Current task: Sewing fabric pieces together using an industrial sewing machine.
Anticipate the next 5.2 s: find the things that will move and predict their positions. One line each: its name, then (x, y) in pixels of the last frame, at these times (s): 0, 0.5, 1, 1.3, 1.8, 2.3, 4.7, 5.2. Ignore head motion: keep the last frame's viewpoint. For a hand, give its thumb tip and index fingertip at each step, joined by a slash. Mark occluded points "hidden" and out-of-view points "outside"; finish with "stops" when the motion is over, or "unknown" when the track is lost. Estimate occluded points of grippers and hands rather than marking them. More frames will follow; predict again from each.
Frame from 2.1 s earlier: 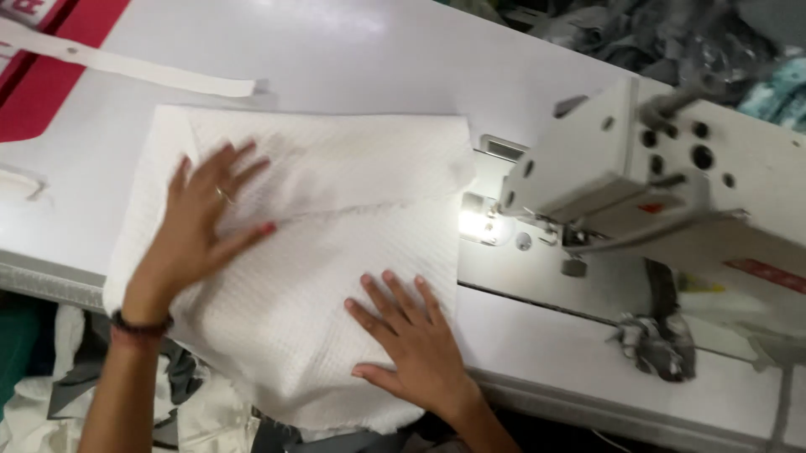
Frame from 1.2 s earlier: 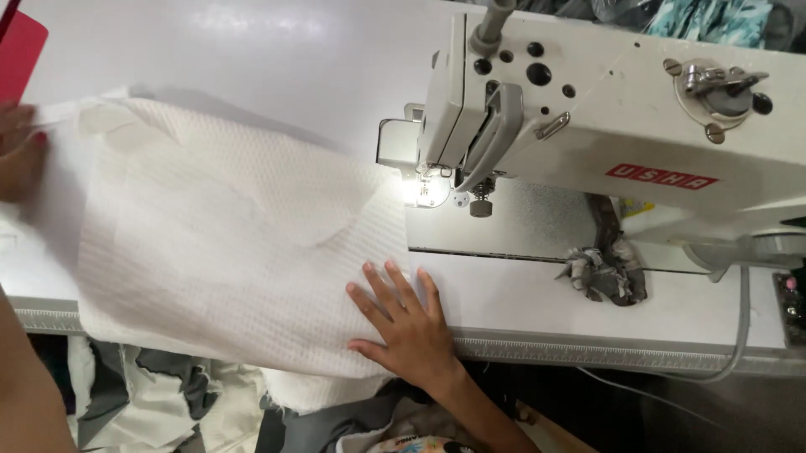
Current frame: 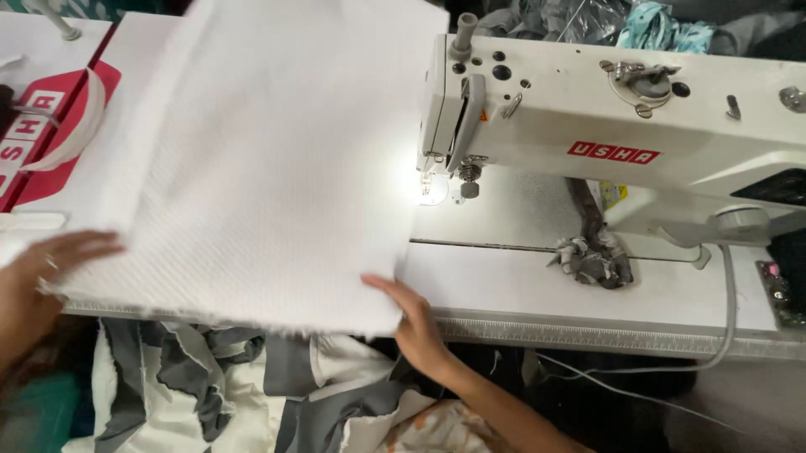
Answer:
white textured fabric panel: (271, 170) (299, 220) (261, 251) (267, 253) (292, 255) (292, 255) (314, 142) (314, 142)
white fabric piece with gray border: hidden hidden hidden hidden hidden hidden (280, 407) (314, 354)
left hand: (101, 291)/(135, 258) (295, 228)/(306, 178) (270, 289)/(256, 235) (368, 235)/(368, 181) (404, 288)/(414, 228) (401, 291)/(417, 230) unknown
right hand: (388, 315)/(363, 268) (395, 411)/(370, 383) (433, 353)/(429, 293) (388, 380)/(382, 323) (425, 399)/(420, 353) (429, 259)/(434, 204) (252, 378)/(217, 298) (500, 306)/(494, 286)

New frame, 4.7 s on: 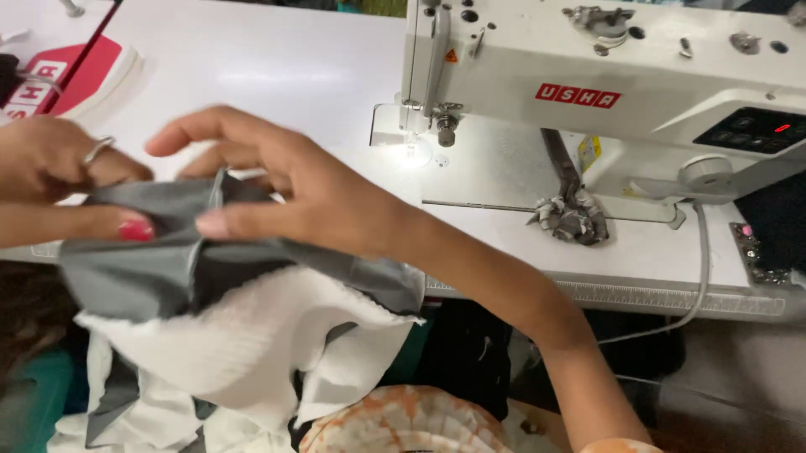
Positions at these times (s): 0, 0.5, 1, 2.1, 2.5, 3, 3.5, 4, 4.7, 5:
white fabric piece with gray border: (233, 296) (285, 292) (295, 192) (277, 195) (279, 186) (287, 203) (285, 205) stops
right hand: (203, 259)/(175, 187) (471, 255)/(466, 237) (407, 183)/(409, 168) (396, 209)/(386, 208) (405, 191)/(402, 192) (408, 171)/(408, 173) (410, 185)/(413, 184) (418, 191)/(419, 194) (409, 189)/(416, 187) (414, 190)/(423, 191)

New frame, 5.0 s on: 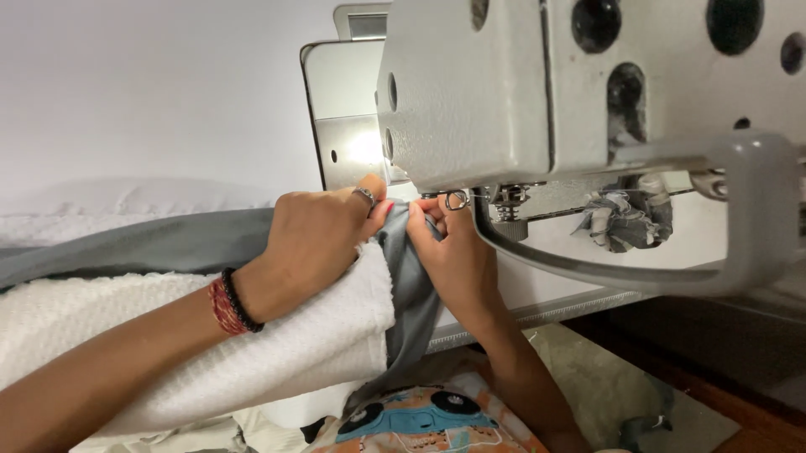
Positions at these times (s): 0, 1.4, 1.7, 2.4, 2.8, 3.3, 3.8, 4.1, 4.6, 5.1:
white textured fabric panel: (126, 220) (119, 159) (126, 153) (426, 403) stops
white fabric piece with gray border: (220, 333) (234, 287) (236, 290) (210, 358) (204, 369) (223, 345) (222, 344) (233, 352) (229, 343) (233, 339)
left hand: (389, 207)/(365, 205) (379, 137)/(360, 135) (377, 133)/(357, 128) (336, 262)/(350, 247) (298, 237)/(330, 239) (290, 244)/(311, 250) (326, 285)/(335, 265) (307, 281)/(322, 266) (313, 293)/(340, 276) (342, 273)/(353, 261)
right hand: (412, 213)/(425, 209) (428, 189)/(403, 165) (408, 173)/(412, 157) (418, 251)/(424, 239) (395, 321)/(378, 259) (400, 271)/(389, 250) (387, 289)/(365, 260) (362, 277)/(388, 229) (386, 310)/(404, 248) (428, 254)/(416, 239)

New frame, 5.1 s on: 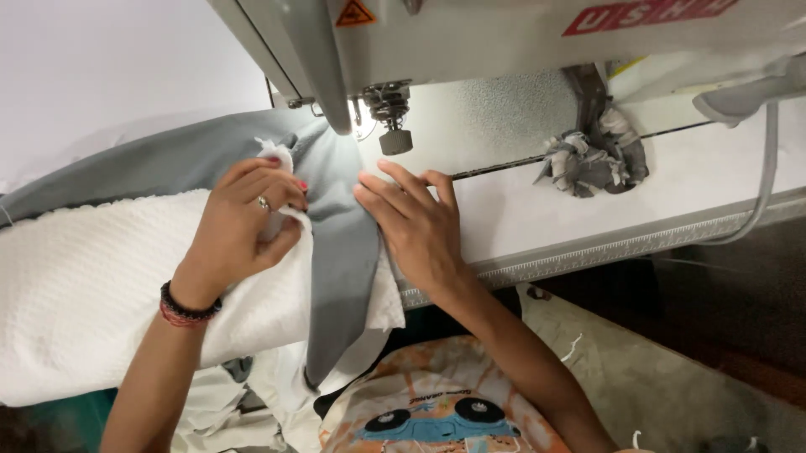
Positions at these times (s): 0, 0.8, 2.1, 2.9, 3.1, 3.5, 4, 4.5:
left hand: (296, 224)/(302, 212) (362, 230)/(348, 163) (317, 151)/(294, 167) (319, 164)/(318, 152) (318, 162)/(311, 155) (322, 164)/(321, 154) (328, 162)/(318, 158) (327, 138)/(325, 124)
right hand: (376, 206)/(358, 189) (656, 134)/(697, 87) (337, 151)/(368, 160) (354, 162)/(367, 154) (359, 159)/(371, 152) (386, 149)/(396, 146) (389, 146)/(399, 146) (375, 135)/(387, 139)

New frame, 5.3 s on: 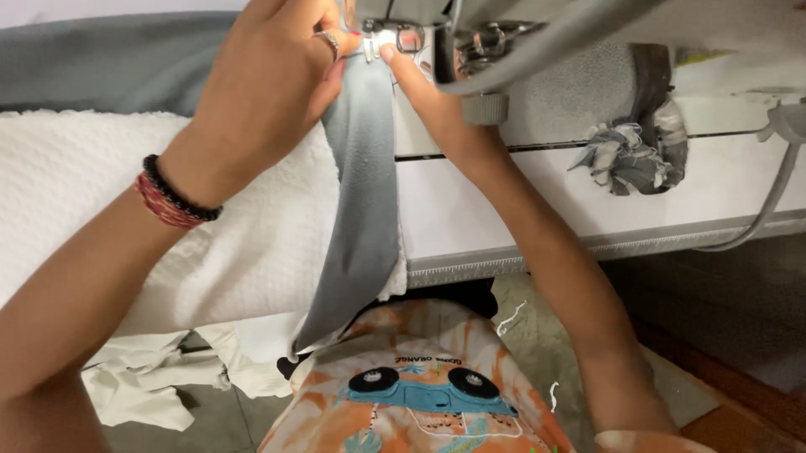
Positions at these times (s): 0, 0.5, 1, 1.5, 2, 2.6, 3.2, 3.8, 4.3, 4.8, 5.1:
white fabric piece with gray border: (201, 201) (175, 223) (174, 218) (176, 216) (172, 220) (165, 226) (176, 231) (178, 223) (197, 219) (184, 214) (184, 196)
left hand: (341, 65)/(333, 64) (322, 64)/(333, 64) (317, 64)/(339, 54) (341, 54)/(332, 41) (323, 114)/(335, 94) (301, 182)/(314, 172) (361, 200)/(345, 147) (380, 212)/(364, 124) (378, 212)/(371, 127) (381, 207)/(368, 121) (373, 183)/(360, 93)
right hand: (389, 58)/(401, 60) (405, 124)/(410, 83) (389, 142)/(375, 104) (402, 145)/(373, 101) (397, 196)/(381, 146) (378, 227)/(383, 204) (392, 237)/(396, 201) (732, 142)/outside (732, 172)/(714, 139) (726, 155)/(785, 119) (723, 154)/(785, 117)

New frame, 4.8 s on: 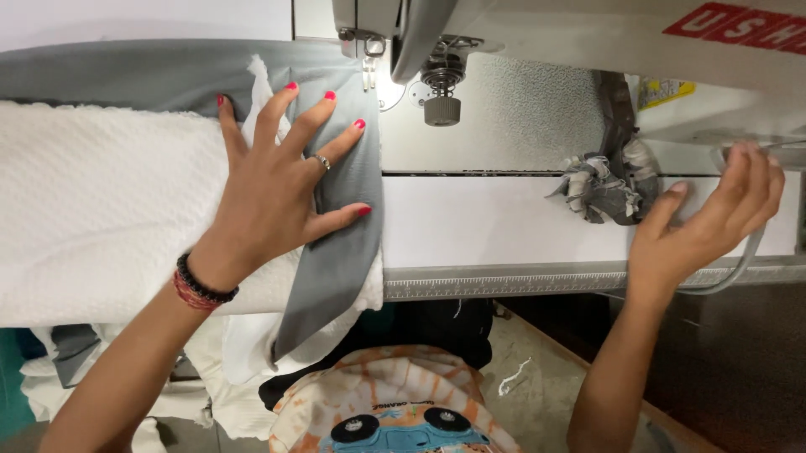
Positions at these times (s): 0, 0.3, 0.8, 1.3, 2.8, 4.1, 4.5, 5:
white textured fabric panel: (371, 287) (367, 277) (363, 274) (330, 335) (359, 284) (379, 399) (379, 399) (368, 362)
white fabric piece with gray border: (183, 195) (185, 180) (183, 173) (153, 191) (176, 160) (220, 416) outside (231, 399)
left hand: (361, 211)/(354, 133) (356, 190)/(349, 109) (336, 169)/(336, 101) (283, 187)/(301, 189) (306, 214)/(336, 181) outside outside outside
right hand: (686, 187)/(732, 154) (682, 185)/(731, 152) (669, 200)/(720, 163) (316, 236)/(346, 196) (359, 235)/(358, 176) outside/(311, 450) outside (356, 383)/(354, 379)

